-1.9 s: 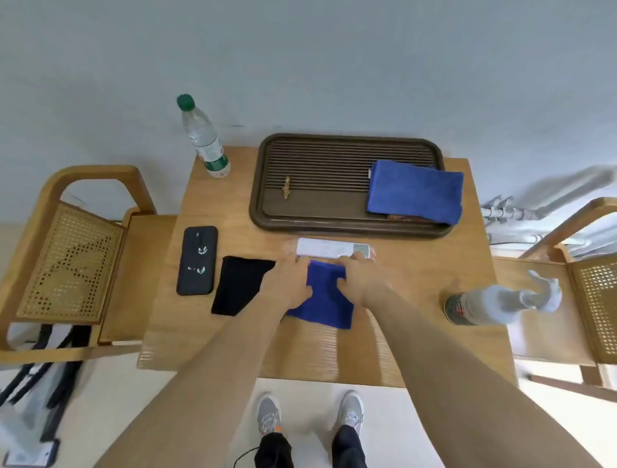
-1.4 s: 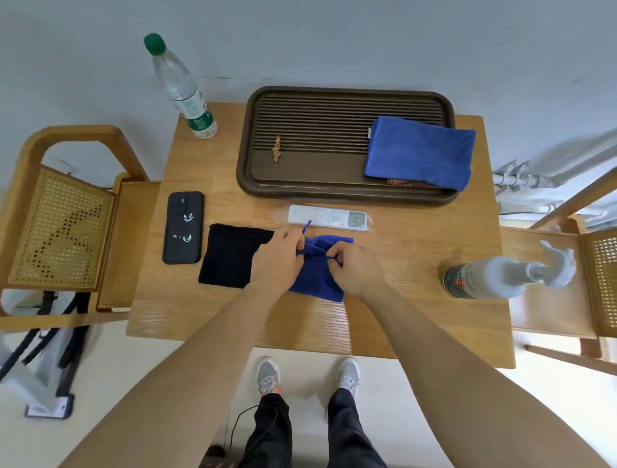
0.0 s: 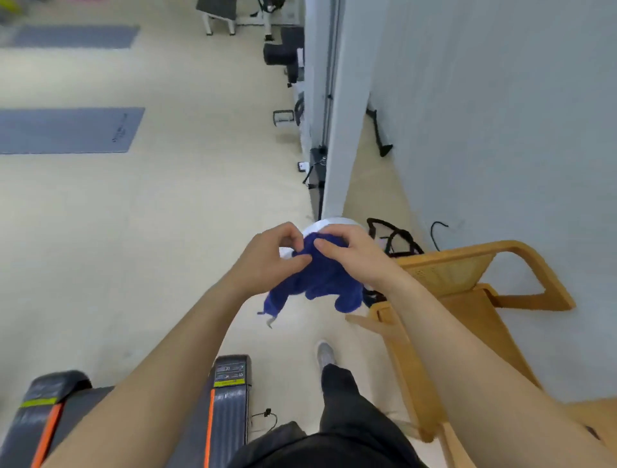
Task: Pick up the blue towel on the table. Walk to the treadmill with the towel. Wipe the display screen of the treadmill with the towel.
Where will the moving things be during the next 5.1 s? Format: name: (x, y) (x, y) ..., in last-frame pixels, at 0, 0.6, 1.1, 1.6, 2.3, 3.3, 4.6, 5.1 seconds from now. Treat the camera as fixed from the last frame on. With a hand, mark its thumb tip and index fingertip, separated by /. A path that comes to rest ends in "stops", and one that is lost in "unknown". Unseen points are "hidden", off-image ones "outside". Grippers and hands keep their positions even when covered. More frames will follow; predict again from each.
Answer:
small blue towel: (316, 274) (133, 238) outside outside hidden hidden hidden hidden
left hand: (305, 257)/(298, 254) (100, 238)/(106, 240) outside outside unknown
right hand: (316, 240)/(309, 249) (155, 228)/(165, 228) outside outside unknown

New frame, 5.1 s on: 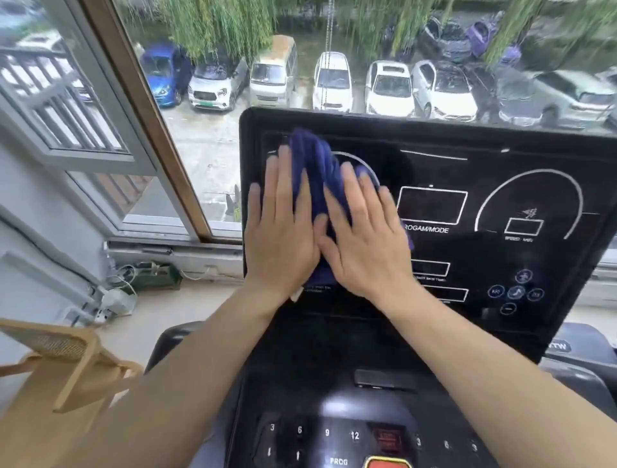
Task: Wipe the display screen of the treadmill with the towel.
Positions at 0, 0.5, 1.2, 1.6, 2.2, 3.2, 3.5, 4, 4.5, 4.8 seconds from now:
small blue towel: (323, 193) (293, 270) (340, 213) (406, 293) (403, 292) (453, 205) (569, 190) (543, 217) (513, 266) (568, 239)
left hand: (315, 207)/(295, 159) (287, 280)/(273, 239) (334, 222)/(318, 181) (397, 305)/(405, 262) (394, 299)/(404, 261) (431, 203)/(400, 171) (561, 193)/(566, 134) (532, 213)/(551, 163) (500, 265)/(521, 222) (559, 248)/(588, 197)
right hand: (326, 222)/(332, 178) (297, 309)/(294, 263) (343, 252)/(350, 207) (391, 334)/(402, 296) (389, 326)/(401, 287) (482, 215)/(511, 172) (562, 208)/(608, 162) (534, 230)/(565, 186) (504, 272)/(528, 230) (553, 255)/(587, 217)

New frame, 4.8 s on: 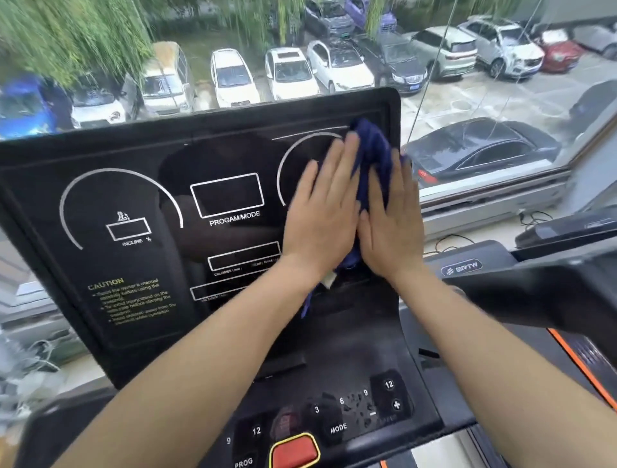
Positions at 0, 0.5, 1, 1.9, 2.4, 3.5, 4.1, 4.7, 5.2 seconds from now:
small blue towel: (364, 188) (249, 285) (299, 184) (33, 216) (353, 142) (327, 228) (183, 307) (215, 373) (346, 316)
left hand: (358, 198)/(354, 148) (240, 298)/(221, 260) (290, 185)/(256, 136) (13, 210)/outside (343, 148)/(330, 90) (321, 242)/(307, 197) (180, 321)/(152, 284) (186, 361)/(178, 354) (323, 309)/(322, 321)
right hand: (365, 204)/(378, 163) (258, 302)/(249, 264) (307, 191)/(308, 141) (47, 221)/(13, 175) (352, 156)/(366, 103) (332, 247)/(335, 207) (191, 325)/(178, 283) (233, 344)/(223, 337) (366, 301)/(361, 303)

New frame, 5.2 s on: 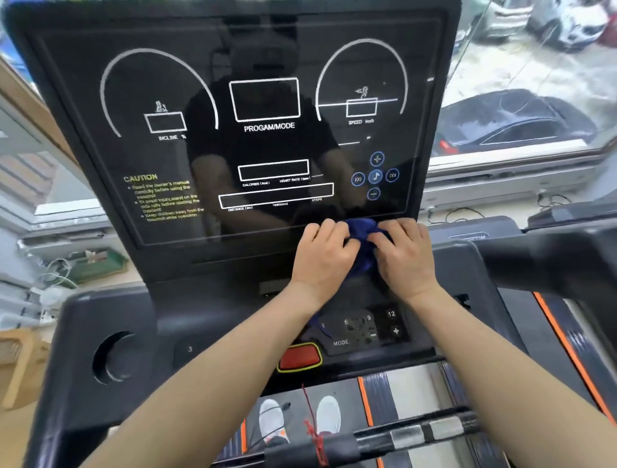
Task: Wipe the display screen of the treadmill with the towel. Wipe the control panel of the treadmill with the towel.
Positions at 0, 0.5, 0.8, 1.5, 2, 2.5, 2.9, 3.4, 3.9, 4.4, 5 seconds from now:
small blue towel: (362, 246) (189, 281) (179, 292) (359, 254) (167, 269) (202, 315) (211, 349) (201, 373) (204, 339) (206, 354) (221, 330)
left hand: (342, 235)/(339, 247) (167, 268)/(173, 269) (153, 274)/(156, 273) (342, 248)/(341, 241) (95, 272)/(104, 241) (200, 330)/(186, 301) (208, 362)/(199, 327) (189, 395)/(188, 361) (185, 345)/(183, 319) (184, 389)/(183, 352) (208, 345)/(207, 305)
right hand: (383, 235)/(377, 237) (203, 254)/(208, 263) (194, 269)/(195, 272) (368, 253)/(364, 239) (219, 250)/(195, 228) (217, 334)/(212, 295) (209, 381)/(224, 329) (220, 394)/(219, 362) (214, 353)/(219, 317) (198, 394)/(205, 343) (210, 363)/(226, 315)

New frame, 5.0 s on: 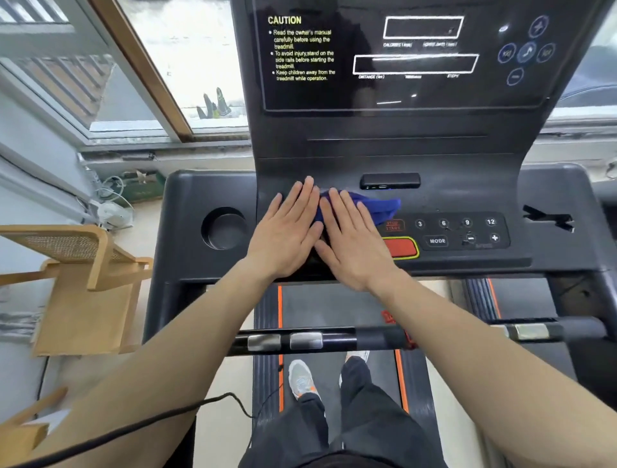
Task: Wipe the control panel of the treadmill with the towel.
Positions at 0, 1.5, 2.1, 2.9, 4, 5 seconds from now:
small blue towel: (326, 212) (382, 221) (467, 232) (492, 243) (485, 248) (400, 212)
left hand: (316, 222)/(311, 189) (368, 235)/(346, 215) (451, 259)/(442, 230) (453, 218)/(455, 194) (491, 248)/(492, 240) (391, 219)/(382, 207)
right hand: (317, 238)/(327, 201) (378, 252)/(376, 209) (462, 257)/(461, 219) (513, 229)/(516, 204) (495, 266)/(502, 235) (413, 240)/(409, 201)

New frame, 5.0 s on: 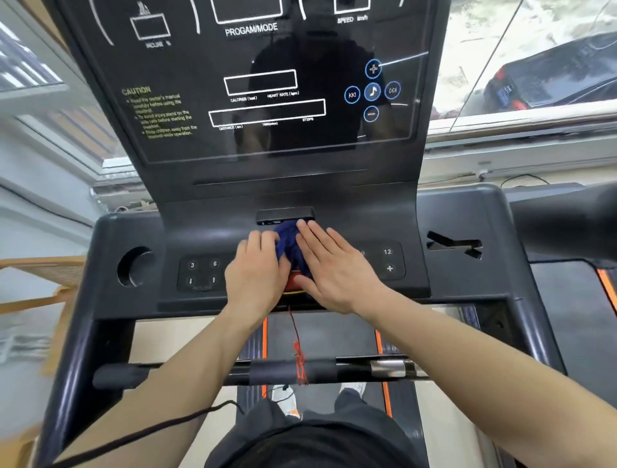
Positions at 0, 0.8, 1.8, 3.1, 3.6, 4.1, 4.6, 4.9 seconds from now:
small blue towel: (289, 246) (221, 226) (385, 273) (363, 292) (177, 299) (247, 341) (258, 393) outside
left hand: (281, 253)/(273, 241) (194, 237)/(199, 224) (382, 262)/(368, 263) (350, 291)/(350, 284) (170, 309)/(166, 302) (231, 328)/(230, 326) (209, 360)/(214, 382) outside
right hand: (296, 274)/(303, 234) (234, 252)/(230, 211) (393, 288)/(398, 252) (362, 313)/(379, 272) (189, 322)/(197, 285) (276, 339)/(255, 307) (273, 356)/(262, 338) (171, 432)/(201, 424)

